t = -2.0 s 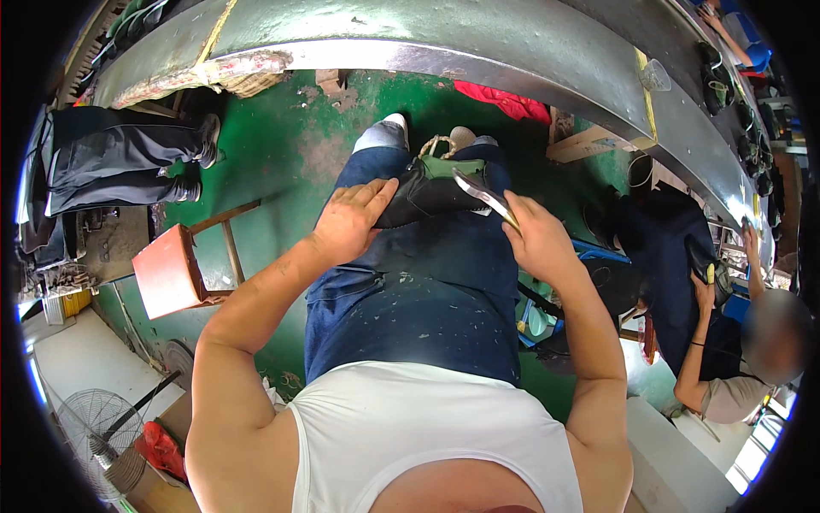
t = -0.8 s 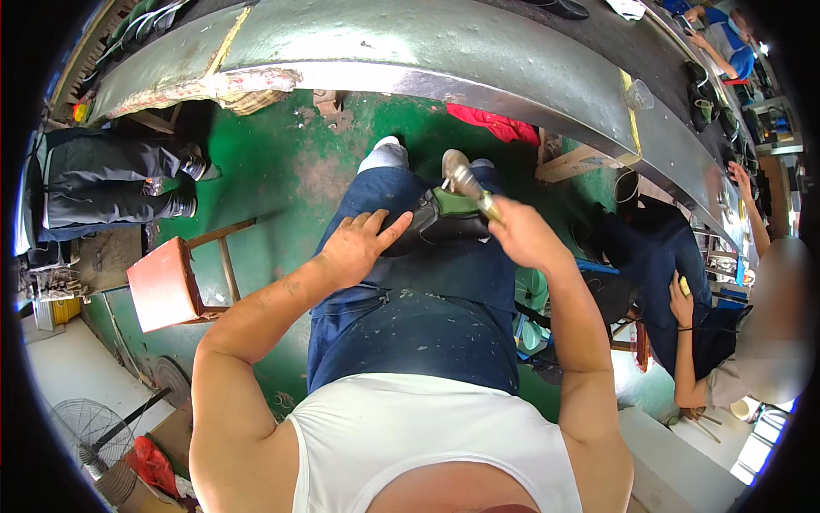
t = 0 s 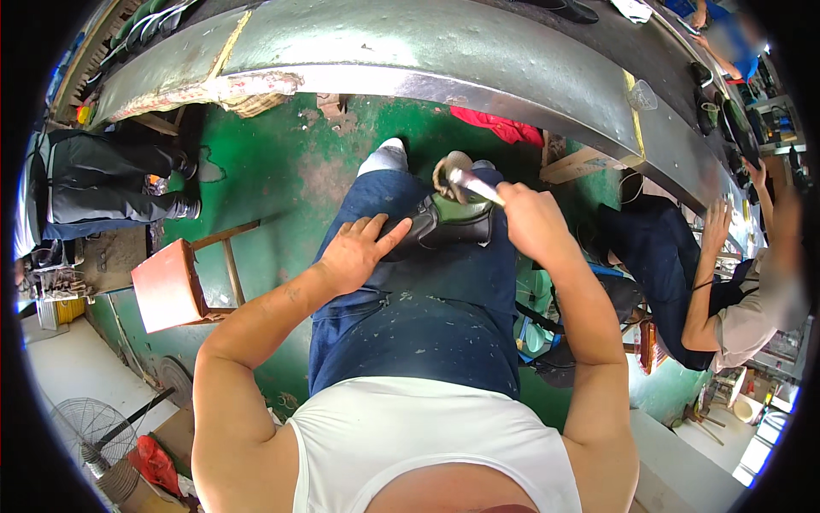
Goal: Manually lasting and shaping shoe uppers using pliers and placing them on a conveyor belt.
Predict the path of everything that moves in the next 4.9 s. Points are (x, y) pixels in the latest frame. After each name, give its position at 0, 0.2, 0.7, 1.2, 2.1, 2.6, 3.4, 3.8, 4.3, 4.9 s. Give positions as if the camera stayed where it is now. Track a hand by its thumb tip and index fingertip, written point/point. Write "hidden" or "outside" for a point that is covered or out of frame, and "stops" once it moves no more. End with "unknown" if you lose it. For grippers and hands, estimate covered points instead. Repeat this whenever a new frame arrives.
metal lasting pliers: (482, 189) (482, 193) (523, 265) (482, 246) (472, 228) (463, 222) (481, 192) (497, 242) (474, 279) (482, 226)
black shoe on green last: (441, 223) (437, 218) (446, 208) (456, 232) (452, 228) (448, 229) (451, 232) stops
left hand: (369, 251)/(406, 221) (372, 244)/(403, 213) (483, 173)/(469, 149) (439, 221)/(435, 223) (449, 205)/(443, 186) (444, 212)/(439, 182) (453, 216)/(440, 183) (458, 219)/(454, 202) (454, 241)/(442, 211) (446, 279)/(429, 219)
right hand: (509, 207)/(506, 202) (504, 229)/(503, 220) (523, 294)/(514, 282) (495, 282)/(492, 267) (479, 257)/(483, 255) (464, 246)/(461, 255) (487, 206)/(491, 225) (500, 267)/(508, 274) (488, 299)/(494, 296) (488, 249)/(489, 262)

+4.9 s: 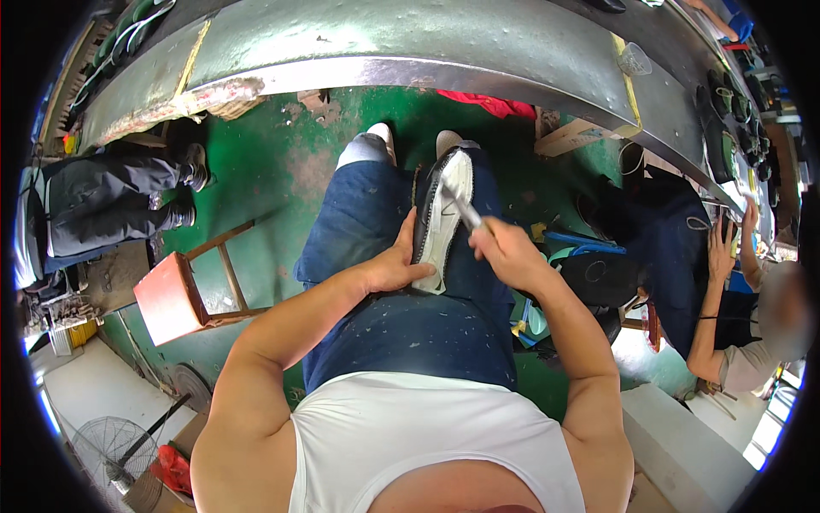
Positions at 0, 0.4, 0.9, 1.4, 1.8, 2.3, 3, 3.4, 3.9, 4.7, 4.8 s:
metal lasting pliers: (466, 212) (496, 160) outside outside outside outside (460, 191) (475, 187) (506, 187) (407, 211) (405, 206)
black shoe on green last: (441, 221) (428, 212) outside outside outside outside outside outside outside hidden hidden
black shoe on green last: hidden outside outside outside outside outside (405, 245) (417, 250) (422, 228) (369, 238) (369, 234)
left hand: (435, 269)/(413, 207) (432, 183)/(433, 181) outside outside outside outside (410, 249)/(402, 212) (434, 230)/(437, 207) (456, 192)/(455, 157) (359, 194)/(366, 159) (357, 188)/(364, 157)
right hand: (474, 236)/(478, 249) (506, 186)/(507, 197) (529, 4)/outside outside (520, 3)/outside outside (450, 232)/(478, 198) (479, 226)/(484, 202) (493, 216)/(494, 211) (417, 250)/(415, 240) (417, 232)/(420, 216)

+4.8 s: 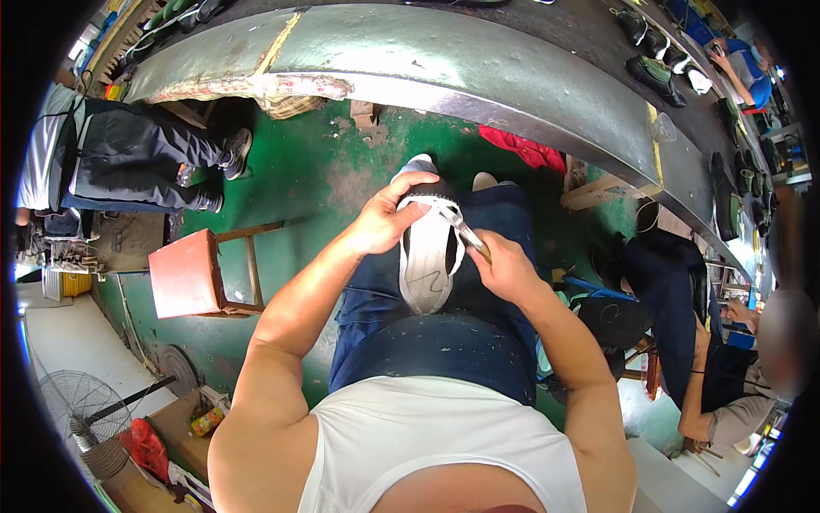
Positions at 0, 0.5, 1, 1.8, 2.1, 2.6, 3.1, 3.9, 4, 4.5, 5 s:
metal lasting pliers: (463, 230) (482, 301) (484, 302) (487, 304) (487, 304) (487, 304) (487, 304) (487, 304) (487, 304) (487, 316) (512, 276)
black shoe on green last: (429, 248) (445, 209) (482, 278) (513, 234) (509, 222) (506, 223) (491, 227) (493, 212) (483, 211) (474, 232) (480, 253)
left hand: (428, 204)/(437, 179) (432, 199)/(428, 136) (487, 280)/(466, 219) (508, 252)/(502, 185) (509, 253)/(507, 179) (495, 256)/(508, 210) (484, 270)/(494, 230) (480, 245)/(483, 188) (476, 241)/(465, 178) (484, 222)/(480, 213) (457, 252)/(478, 240)
right hand: (469, 254)/(472, 241) (496, 301)/(495, 272) (492, 260)/(469, 264) (507, 245)/(499, 247) (506, 233)/(499, 241) (523, 224)/(528, 210) (513, 224)/(499, 198) (489, 241)/(494, 180) (483, 242)/(495, 177) (503, 341)/(512, 316) (517, 312)/(514, 300)

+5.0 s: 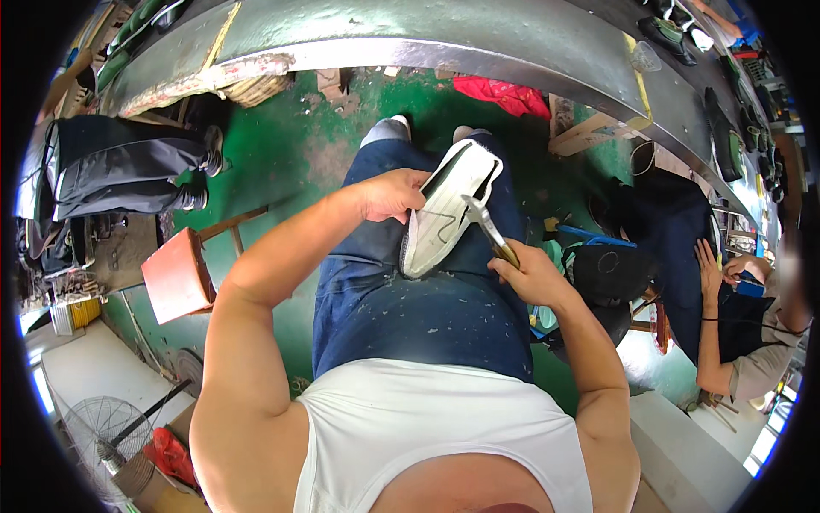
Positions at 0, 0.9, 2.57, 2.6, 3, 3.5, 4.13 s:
metal lasting pliers: (488, 228) (465, 230) (469, 231) (473, 223) (523, 224) (494, 213) (494, 209)
black shoe on green last: (448, 208) (451, 207) (457, 203) (458, 202) (458, 156) (457, 211) (467, 211)
left hand: (424, 210)/(448, 194) (420, 190)/(427, 189) (434, 247)/(426, 190) (430, 246)/(425, 188) (474, 145)/(451, 87) (444, 204)/(453, 184) (462, 196)/(447, 202)
right hand: (499, 268)/(496, 255) (485, 257)/(484, 227) (473, 257)/(479, 248) (480, 254)/(483, 247) (524, 242)/(507, 242) (494, 243)/(501, 244) (502, 239)/(502, 247)

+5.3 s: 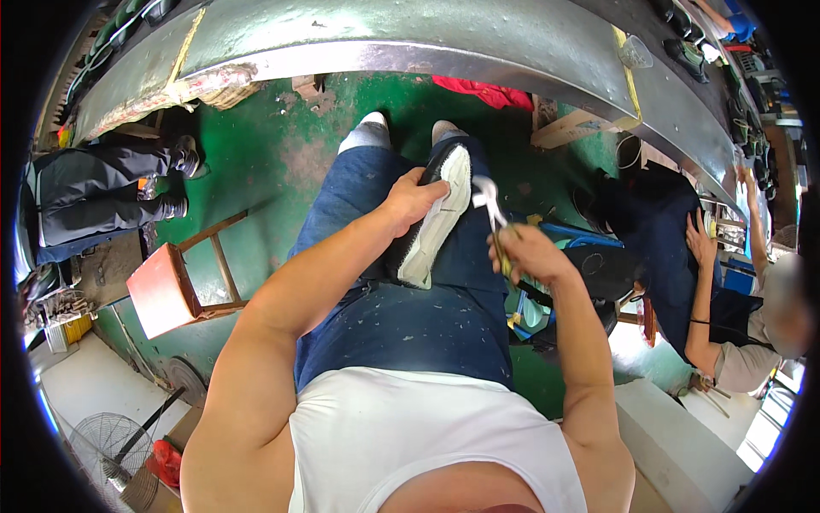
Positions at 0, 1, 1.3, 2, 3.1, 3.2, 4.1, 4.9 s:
metal lasting pliers: (495, 218) (449, 254) (446, 253) (460, 259) (454, 268) (450, 266) (489, 180) (460, 256)
black shoe on green last: (434, 214) (434, 214) (433, 214) (443, 218) (441, 214) (439, 215) (435, 214) (418, 174)
left hand: (448, 186)/(440, 177) (454, 186)/(446, 179) (450, 185)/(444, 179) (448, 210)/(432, 178) (445, 224)/(426, 179) (444, 223)/(424, 178) (421, 268)/(404, 198) (384, 138)/(431, 146)
right hand: (498, 229)/(488, 240) (470, 283)/(470, 260) (457, 276)/(461, 267) (480, 286)/(487, 280) (468, 296)/(481, 298) (465, 295)/(477, 294) (490, 208)/(488, 225) (479, 267)/(495, 252)

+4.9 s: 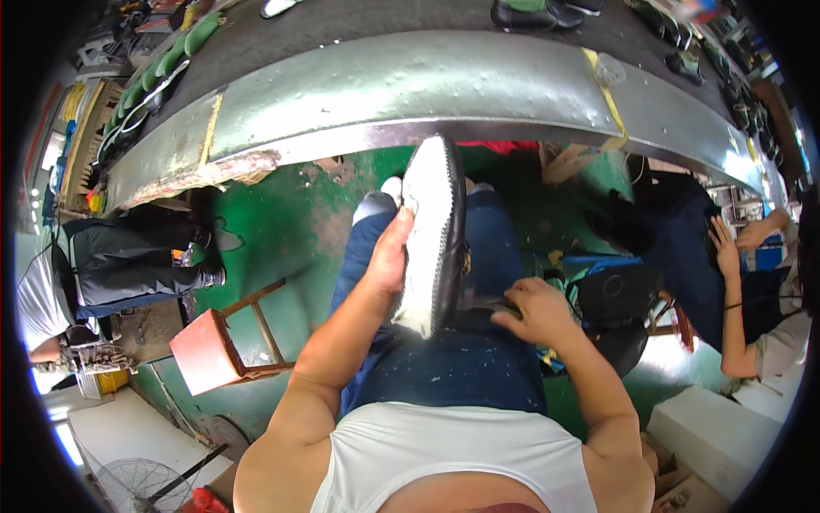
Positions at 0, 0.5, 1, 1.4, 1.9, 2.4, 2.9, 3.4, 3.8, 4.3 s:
black shoe on green last: (430, 235) (438, 139) (417, 150) (414, 159) (412, 159) (408, 149) (456, 134) outside outside outside
left hand: (396, 207)/(439, 207) (384, 141)/(449, 136) (371, 134)/(433, 125) (375, 137)/(438, 134) (374, 141)/(435, 136) (374, 138)/(427, 126) (411, 135)/(460, 131) (435, 195)/(449, 192) (367, 89)/(383, 82) outside
right hand: (499, 309)/(514, 294) (467, 242)/(480, 199) (461, 243)/(469, 197) (445, 215)/(434, 201) (441, 228)/(436, 212) (396, 194)/(408, 176) (479, 175)/(485, 118) (501, 31)/(524, 13) (502, 37)/(521, 21) (493, 39)/(493, 24)

